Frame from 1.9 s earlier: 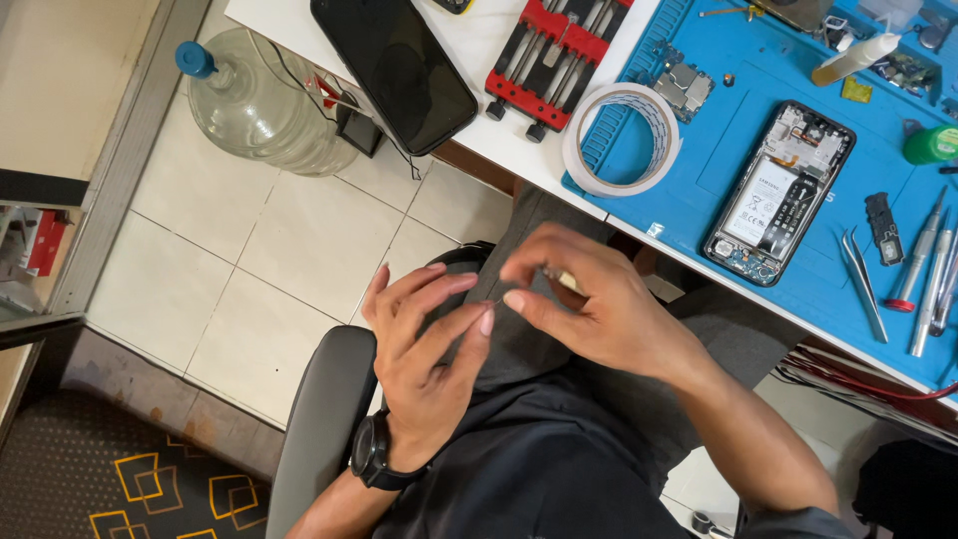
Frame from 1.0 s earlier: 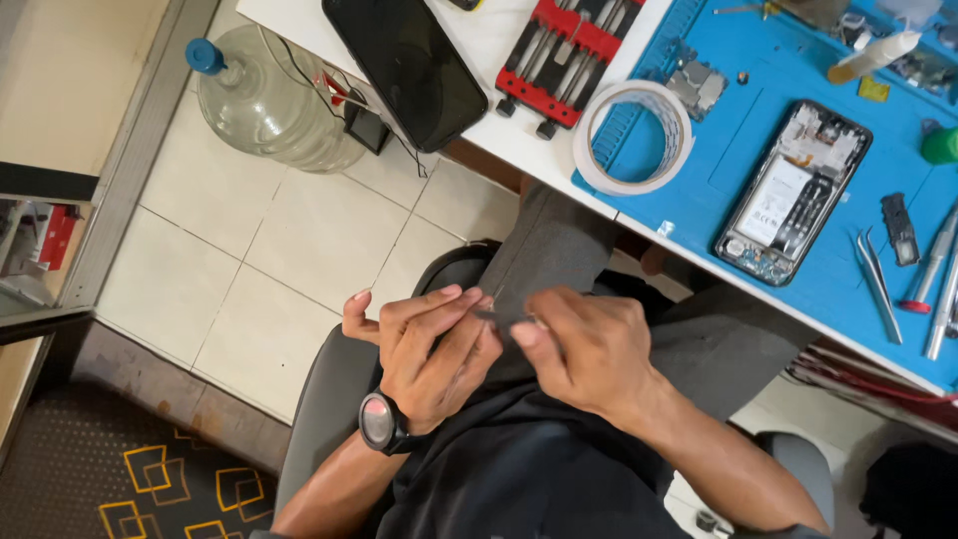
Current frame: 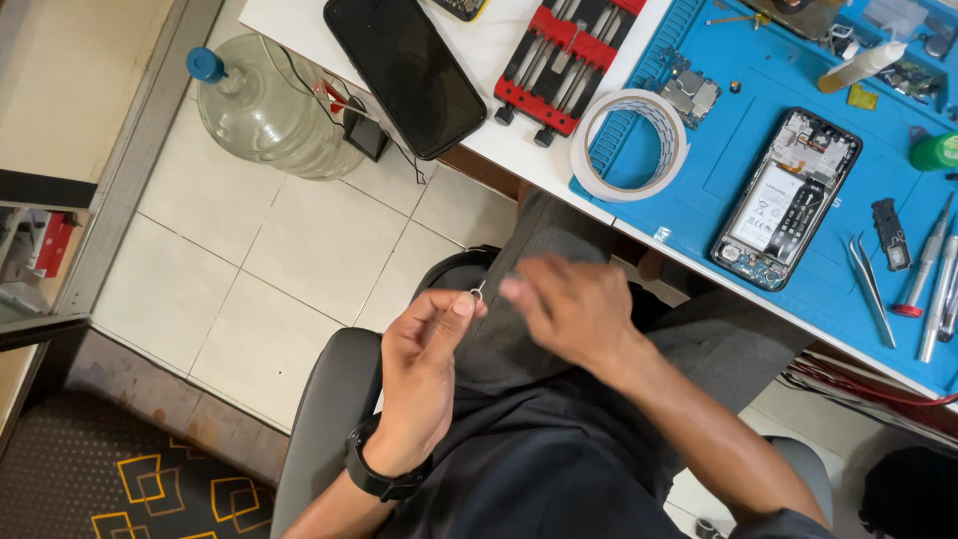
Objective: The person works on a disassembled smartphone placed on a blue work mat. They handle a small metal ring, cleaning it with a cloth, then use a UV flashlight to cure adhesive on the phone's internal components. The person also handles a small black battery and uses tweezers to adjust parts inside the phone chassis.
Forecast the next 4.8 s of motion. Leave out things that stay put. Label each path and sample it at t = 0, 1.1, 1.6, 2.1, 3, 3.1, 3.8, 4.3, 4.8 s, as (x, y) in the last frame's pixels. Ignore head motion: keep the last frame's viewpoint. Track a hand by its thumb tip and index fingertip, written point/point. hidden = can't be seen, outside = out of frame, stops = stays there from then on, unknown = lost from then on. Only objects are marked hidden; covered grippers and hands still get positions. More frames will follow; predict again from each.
small metal ring with pin: (476, 293) (519, 344) (588, 365) (579, 360) (565, 353) (562, 346) (563, 352) (580, 362) (586, 342)
yellow utility knife: hidden (576, 261) (578, 312) (579, 381) hidden hidden hidden (658, 336) (657, 317)
left hand: (464, 303)/(477, 309) (503, 365)/(511, 379) (583, 373)/(579, 385) (566, 365)/(562, 365) (560, 364)/(557, 371) (551, 350)/(563, 362) (559, 353)/(554, 382) (581, 369)/(572, 400) (590, 364)/(587, 349)
right hand: (509, 285)/(527, 277) (591, 273)/(562, 265) (646, 426)/(630, 382) (589, 393)/(598, 360) (588, 358)/(589, 344) (631, 296)/(614, 293) (659, 286)/(625, 270) (600, 342)/(601, 351) (604, 321)/(599, 336)

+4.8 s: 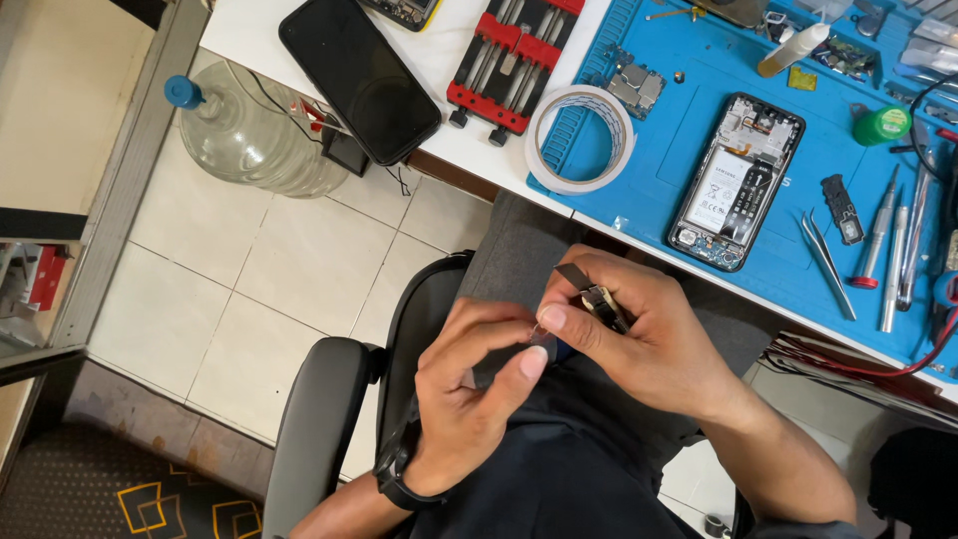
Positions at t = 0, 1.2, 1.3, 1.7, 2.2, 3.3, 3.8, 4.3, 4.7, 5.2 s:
small metal ring with pin: (534, 331) (488, 320) (491, 324) (482, 320) (460, 317) (454, 310) hidden hidden hidden (723, 308)
yellow utility knife: (597, 301) (645, 310) (648, 311) (609, 293) (583, 312) (604, 234) outside outside outside outside
left hand: (539, 352)/(538, 338) (488, 328)/(491, 333) (492, 332)/(493, 340) (479, 331)/(484, 338) (458, 326)/(462, 332) (453, 325)/(459, 332) (680, 505)/(680, 504) (648, 506)/outside (754, 388)/(768, 394) (721, 322)/(724, 326)
right hand: (546, 308)/(548, 324) (562, 313)/(552, 305) (506, 315)/(527, 307) (490, 342)/(515, 325) (510, 320)/(523, 322) (621, 266)/(612, 228) outside outside (920, 355)/(912, 335) (734, 329)/(732, 311)

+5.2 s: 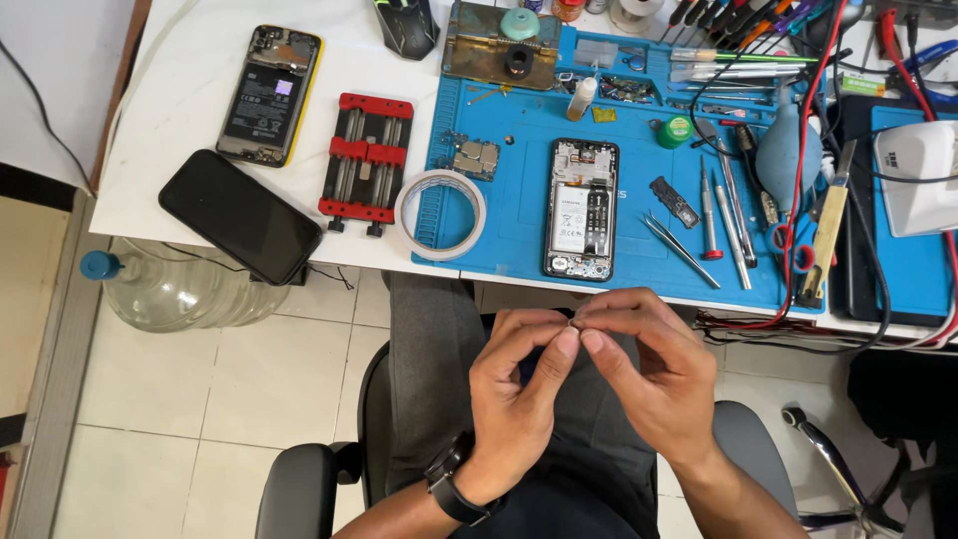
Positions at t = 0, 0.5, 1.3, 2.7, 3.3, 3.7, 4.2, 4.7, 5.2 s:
small metal ring with pin: (572, 325) (584, 327) (571, 315) (462, 274) (440, 280) (419, 273) (424, 271) (420, 258) (473, 305)
crumpled white tissue: hidden hidden hidden outside outside outside outside outside (508, 241)
left hand: (570, 337)/(580, 339) (580, 335)/(577, 328) (563, 330)/(565, 330) (468, 284)/(465, 286) (434, 288)/(435, 291) (416, 284)/(419, 289) (422, 282)/(422, 284) (417, 275)/(414, 275) (468, 317)/(467, 317)
right hand: (586, 340)/(582, 324) (592, 329)/(586, 335) (599, 321)/(589, 320) outside outside outside outside outside (515, 317)/(504, 292)

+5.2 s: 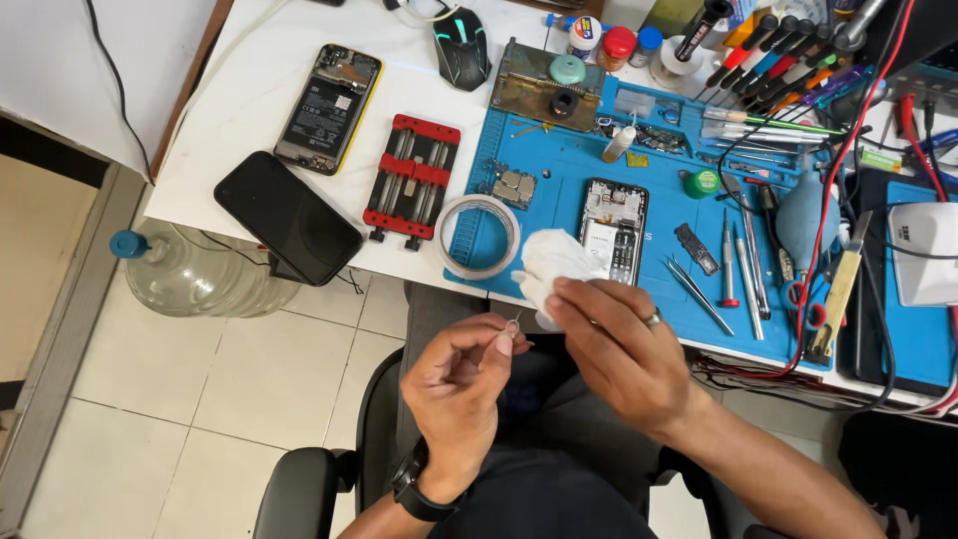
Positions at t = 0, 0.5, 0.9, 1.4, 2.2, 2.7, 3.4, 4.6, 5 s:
small metal ring with pin: (512, 325) (516, 341) (526, 354) (539, 371) (557, 386) (557, 386) hidden hidden hidden
crumpled white tissue: (558, 269) (603, 315) (565, 392) (585, 374) (641, 294) (580, 283) (553, 336) (544, 385) (563, 353)
left hand: (507, 335)/(505, 336) (509, 354)/(510, 355) (536, 390)/(535, 382) (522, 382)/(523, 380) (547, 390)/(550, 389) (544, 388)/(547, 390) (536, 405)/(552, 398) (511, 369)/(515, 364) (515, 352)/(516, 353)
right hand: (557, 341)/(550, 316) (628, 350)/(617, 335) (562, 392)/(549, 378) (593, 372)/(585, 360) (633, 309)/(638, 285) (587, 341)/(575, 319) (572, 372)/(560, 351) (538, 391)/(570, 371) (563, 371)/(588, 346)

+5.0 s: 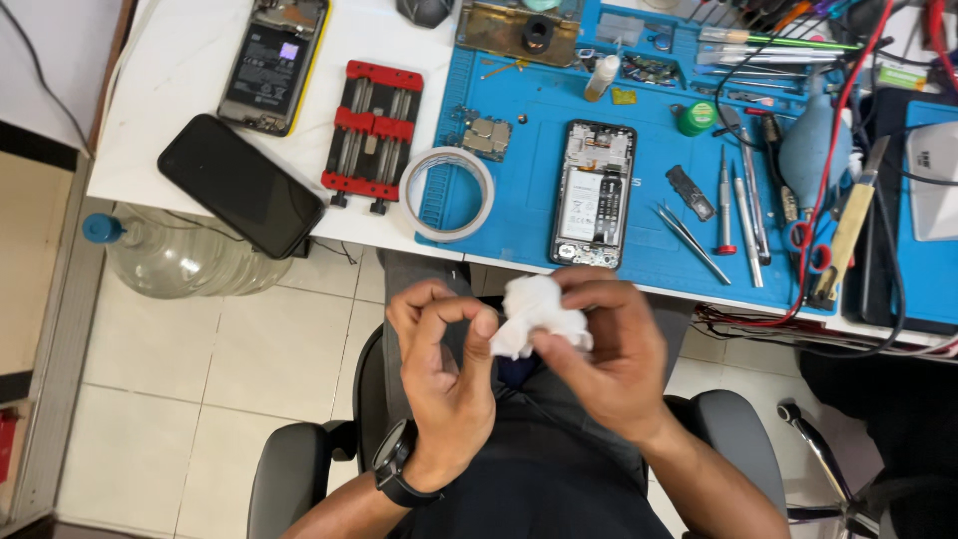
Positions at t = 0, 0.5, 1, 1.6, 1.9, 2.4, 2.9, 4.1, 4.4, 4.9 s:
small metal ring with pin: hidden hidden (525, 338) (596, 347) hidden hidden hidden hidden hidden hidden
crumpled white tissue: (539, 316) (687, 38) (643, 19) stops
left hand: (481, 319)/(486, 320) (428, 330)/(433, 331) (510, 336)/(469, 330) (586, 344)/(584, 337) (600, 337)/(593, 335) (537, 357)/(536, 363) (521, 352)/(521, 357) (436, 332)/(403, 312) (449, 313)/(383, 293) (449, 310)/(381, 284)
right hand: (539, 335)/(565, 307) (692, 52)/(705, 40) (533, 342)/(518, 326) (614, 355)/(606, 347) (765, 268)/(762, 265) (791, 72)/(788, 75) (778, 81)/(789, 80) (655, 57)/(667, 67) (672, 64)/(668, 79) (648, 71)/(658, 63)

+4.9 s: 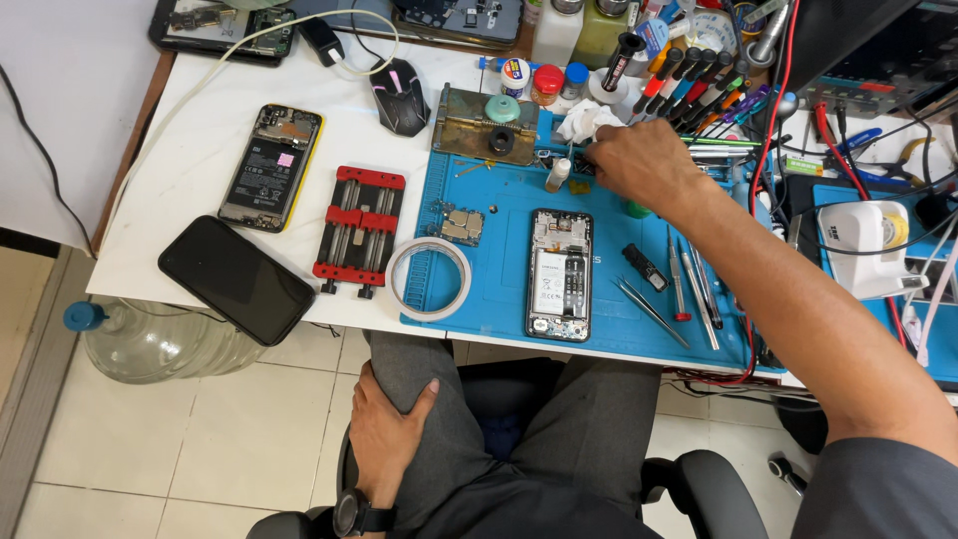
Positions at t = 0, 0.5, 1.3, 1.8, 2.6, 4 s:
left hand: (435, 384)/(368, 362) (432, 382)/(368, 361) (429, 382)/(368, 359) (429, 383)/(367, 360) (427, 382)/(366, 360) (468, 424)/(431, 388)
right hand: (600, 165)/(608, 158) (600, 167)/(607, 166) (591, 151)/(602, 157) (596, 143)/(596, 141) (578, 155)/(570, 147) (658, 4)/outside

